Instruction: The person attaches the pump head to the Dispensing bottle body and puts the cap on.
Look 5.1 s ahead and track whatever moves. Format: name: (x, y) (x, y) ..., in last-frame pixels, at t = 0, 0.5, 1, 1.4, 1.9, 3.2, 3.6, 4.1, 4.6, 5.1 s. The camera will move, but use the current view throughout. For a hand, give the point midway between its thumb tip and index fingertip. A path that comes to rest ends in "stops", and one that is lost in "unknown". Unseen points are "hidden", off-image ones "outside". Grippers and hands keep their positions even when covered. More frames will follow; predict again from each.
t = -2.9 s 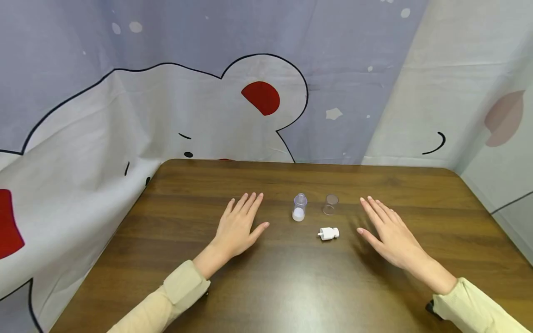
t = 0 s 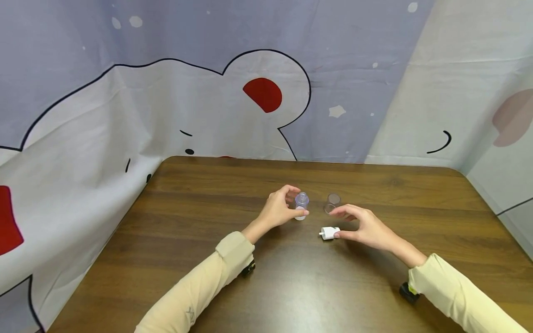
white pump head: (330, 233) (330, 233) (330, 233) (330, 233) (330, 233) (330, 232) (331, 227) (331, 224) (330, 218) (328, 212)
right hand: (331, 223) (330, 226) (329, 229) (329, 230) (327, 231) (325, 232) (327, 228) (327, 224) (326, 218) (324, 212)

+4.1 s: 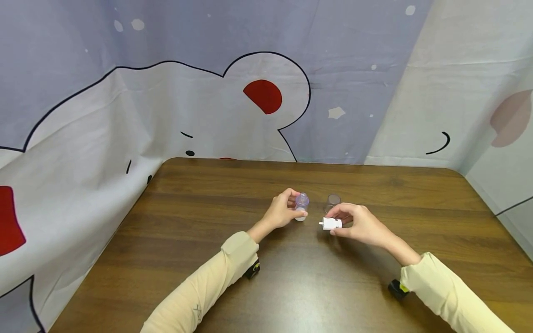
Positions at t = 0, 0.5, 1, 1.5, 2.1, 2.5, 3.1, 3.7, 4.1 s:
white pump head: (331, 224) (330, 218) (328, 212) (325, 207) (322, 198) (320, 194) (315, 191) (312, 192) (310, 192)
right hand: (327, 224) (326, 218) (324, 212) (322, 207) (320, 199) (317, 195) (312, 192) (308, 192) (306, 191)

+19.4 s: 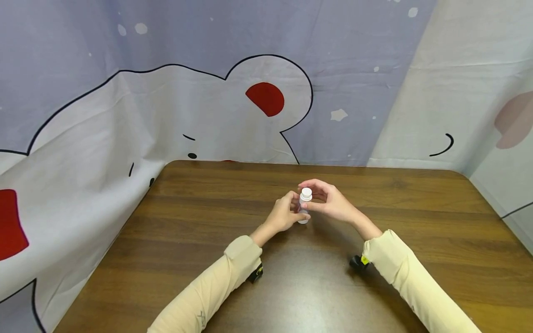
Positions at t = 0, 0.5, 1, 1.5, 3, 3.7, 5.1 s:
right hand: (300, 196) (300, 195) (300, 196) (300, 196) (301, 196) (315, 197) (330, 201)

